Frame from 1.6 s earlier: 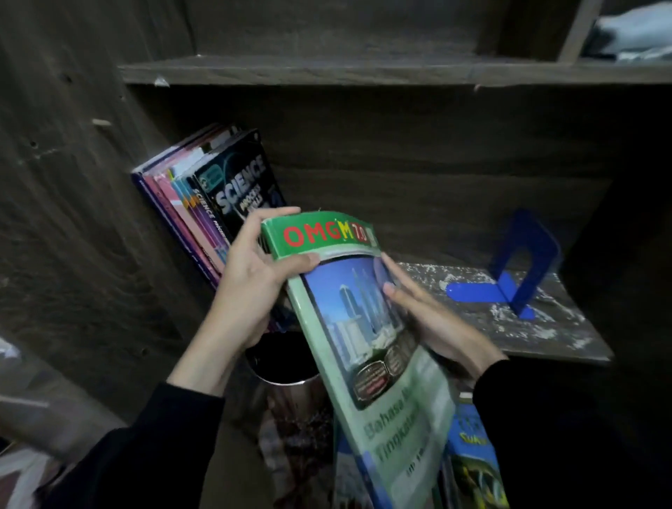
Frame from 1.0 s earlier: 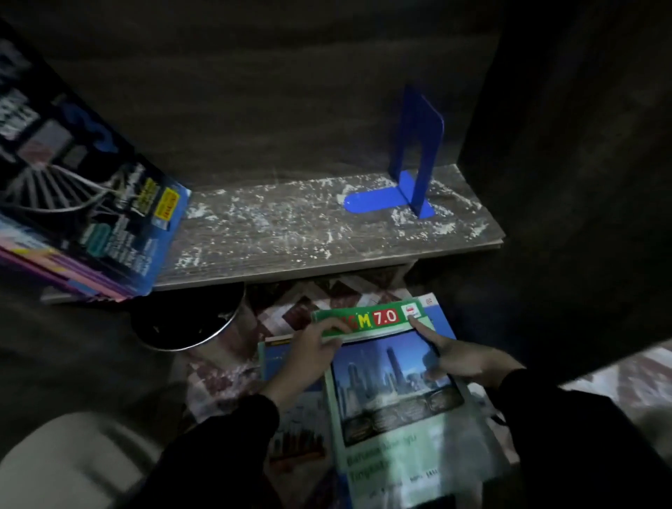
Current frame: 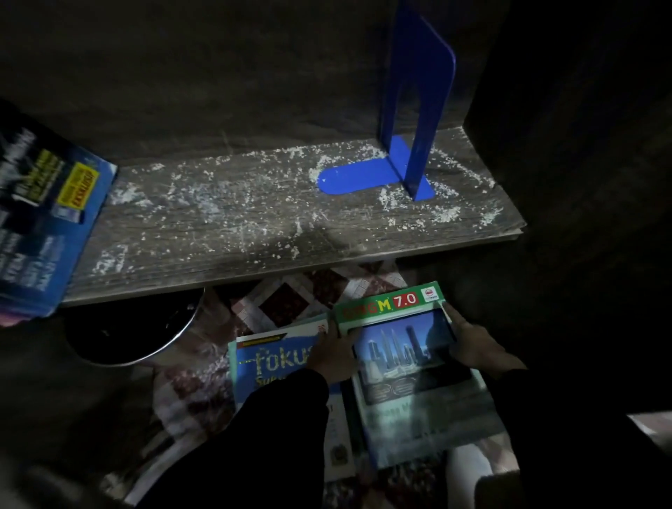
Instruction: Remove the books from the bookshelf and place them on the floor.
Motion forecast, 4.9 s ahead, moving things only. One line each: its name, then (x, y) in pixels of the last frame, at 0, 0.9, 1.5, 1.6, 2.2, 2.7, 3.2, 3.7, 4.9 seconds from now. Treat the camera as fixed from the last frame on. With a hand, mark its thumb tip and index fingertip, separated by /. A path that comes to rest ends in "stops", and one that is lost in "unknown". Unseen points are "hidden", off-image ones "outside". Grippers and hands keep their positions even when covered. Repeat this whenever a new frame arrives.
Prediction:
stack of books with green cover: (412, 373) (375, 388) (331, 407) stops
stack of books with black Science cover: (42, 210) outside outside outside outside outside (270, 495) (287, 421) outside
right hand: (450, 345)/(444, 299) outside outside outside outside (42, 264)/(148, 137) (343, 474)/(285, 400) (332, 398)/(320, 340) outside

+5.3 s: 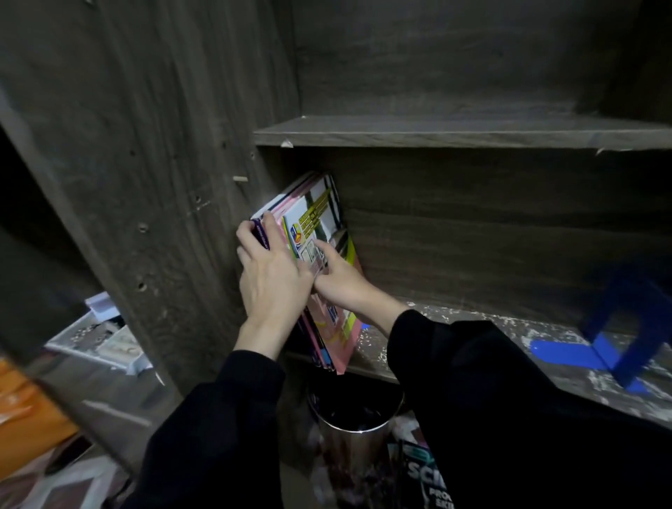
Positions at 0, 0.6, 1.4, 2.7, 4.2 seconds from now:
stack of pink exercise books: (320, 262) (335, 258) (339, 263) (385, 322) outside
left hand: (298, 256)/(265, 212) (324, 250)/(295, 212) (332, 247)/(312, 201) (361, 253)/(330, 214) (420, 471)/(410, 432)
right hand: (312, 276)/(312, 237) (334, 293)/(328, 247) (320, 321)/(329, 253) (431, 281)/(418, 265) outside/(492, 481)

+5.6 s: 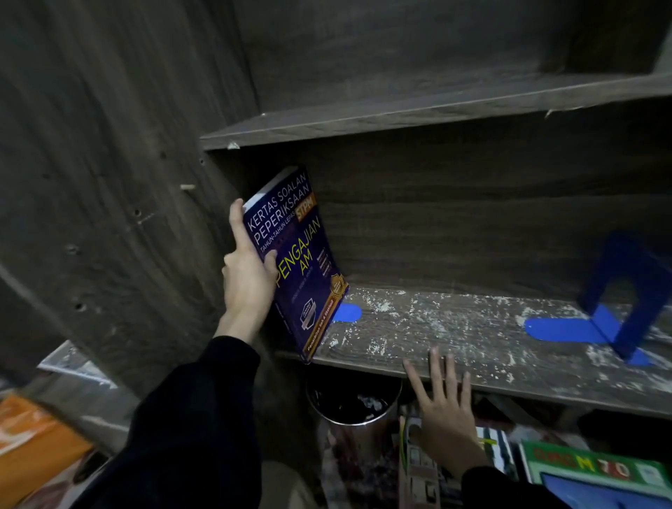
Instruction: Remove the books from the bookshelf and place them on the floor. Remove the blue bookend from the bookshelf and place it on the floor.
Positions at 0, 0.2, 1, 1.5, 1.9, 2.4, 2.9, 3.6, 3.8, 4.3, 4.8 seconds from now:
purple Pengajian Am book: (297, 262) (300, 262) (492, 448) outside outside outside outside outside stops
blue metal bookend: (620, 304) (620, 304) (620, 304) (620, 304) (620, 304) (620, 304) (620, 304) (629, 303) (629, 303) (606, 300) (572, 305)
left hand: (270, 250)/(232, 198) (277, 247)/(252, 205) (382, 386)/(357, 335) outside/(515, 487) outside/(540, 459) outside/(527, 445) outside/(546, 478) (527, 376)/(530, 333) (506, 384)/(508, 345) (503, 386)/(496, 346) (523, 318)/(466, 255)
right hand: (412, 456)/(408, 362) (411, 455)/(407, 363) (526, 406)/(512, 328) outside outside/(655, 496) outside/(648, 493) outside (636, 300)/(648, 263) (646, 297)/(641, 258) (623, 299)/(598, 252) (592, 297)/(574, 277)

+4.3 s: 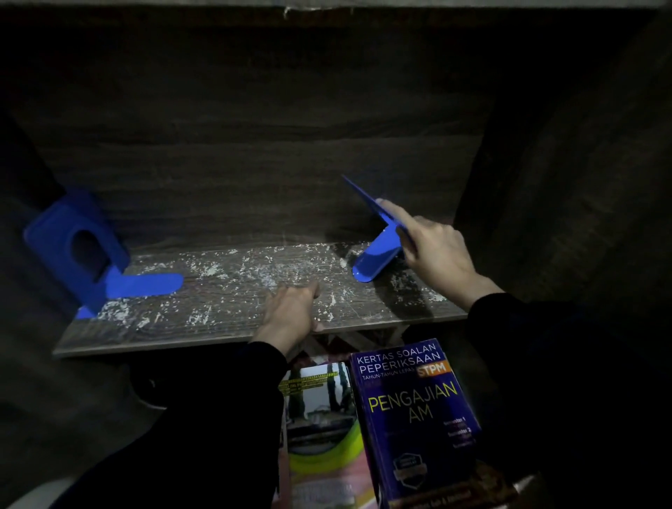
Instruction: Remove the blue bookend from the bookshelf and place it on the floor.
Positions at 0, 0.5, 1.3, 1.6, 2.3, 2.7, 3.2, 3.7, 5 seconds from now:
blue metal bookend: (380, 231) (340, 234) (182, 481) (170, 484) (191, 473) (176, 500) stops
blue metal bookend: (86, 257) (86, 257) (86, 257) (86, 257) (86, 257) (86, 257) (93, 255) (70, 243) (172, 498)
left hand: (323, 326)/(318, 290) (314, 258)/(251, 198) (155, 462)/(150, 405) (142, 458)/(142, 416) (181, 489)/(153, 447) (194, 406)/(189, 407) (83, 256)/(29, 199) (1, 255)/outside (167, 404)/(181, 382)
right hand: (401, 230)/(380, 188) (368, 230)/(356, 212) (254, 485)/(271, 445) (246, 507)/(278, 459) outside/(271, 447) outside/(270, 455) (229, 354)/(238, 312) (218, 370)/(234, 309) (179, 462)/(170, 450)

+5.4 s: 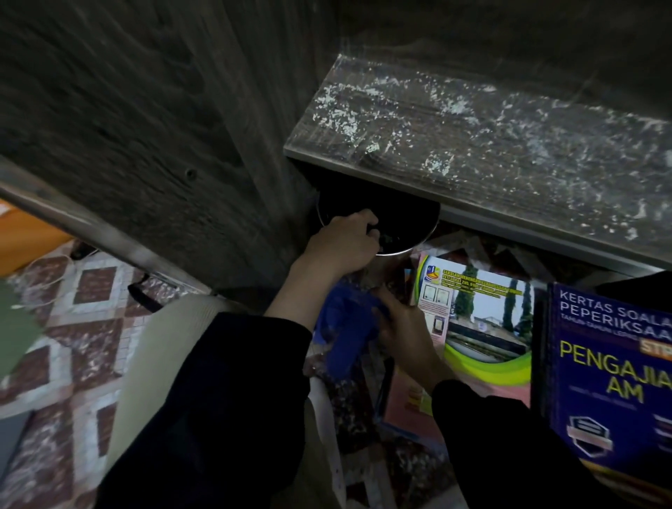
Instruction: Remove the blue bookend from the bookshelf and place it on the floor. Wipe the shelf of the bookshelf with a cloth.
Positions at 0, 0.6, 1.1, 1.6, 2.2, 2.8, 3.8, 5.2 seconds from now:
blue metal bookend: (352, 325) (352, 332) (351, 330) (352, 343) stops
light blue cloth: hidden hidden hidden hidden hidden hidden outside (508, 147)
left hand: (375, 227)/(377, 216) (386, 227)/(388, 208) (391, 228)/(391, 209) (413, 237)/(416, 220) outside unknown
right hand: (374, 307)/(369, 294) (364, 327)/(373, 299) (360, 327)/(376, 304) (431, 273)/(420, 263) unknown

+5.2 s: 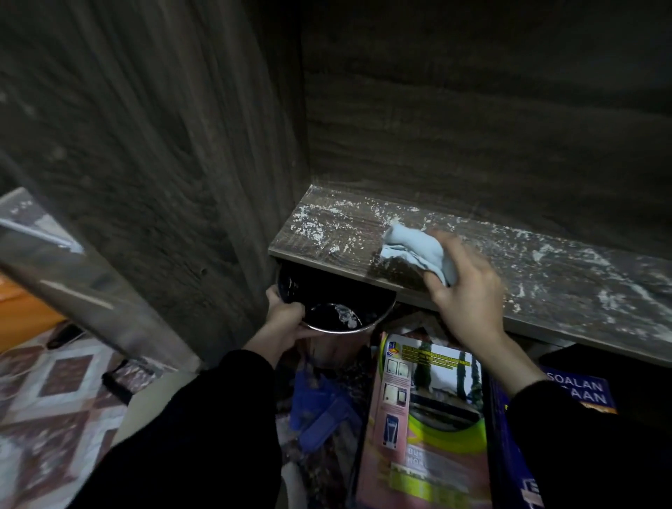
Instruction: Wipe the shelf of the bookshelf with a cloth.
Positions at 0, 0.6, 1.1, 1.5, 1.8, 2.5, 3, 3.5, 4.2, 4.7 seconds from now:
light blue cloth: (418, 252) (432, 216) (471, 234) (425, 231) (376, 235) (351, 248) (425, 216) (354, 199) (306, 209) (306, 236)
shiny metal waste bin: (336, 313) (342, 324) (347, 326) (350, 325) (348, 324) (338, 316) (339, 315) (332, 314) stops
left hand: (300, 317)/(291, 288) (304, 333)/(293, 301) (306, 333)/(297, 299) (310, 329)/(301, 294) (310, 327)/(302, 293) (306, 320)/(292, 294) (304, 321)/(290, 291) (298, 324)/(287, 289) stops
right hand: (428, 276)/(432, 235) (450, 233)/(448, 193) (462, 252)/(474, 226) (416, 252)/(418, 214) (377, 259)/(366, 221) (366, 259)/(352, 228) (406, 231)/(418, 209) (345, 212)/(344, 185) (307, 213)/(295, 208) (313, 239)/(297, 237)

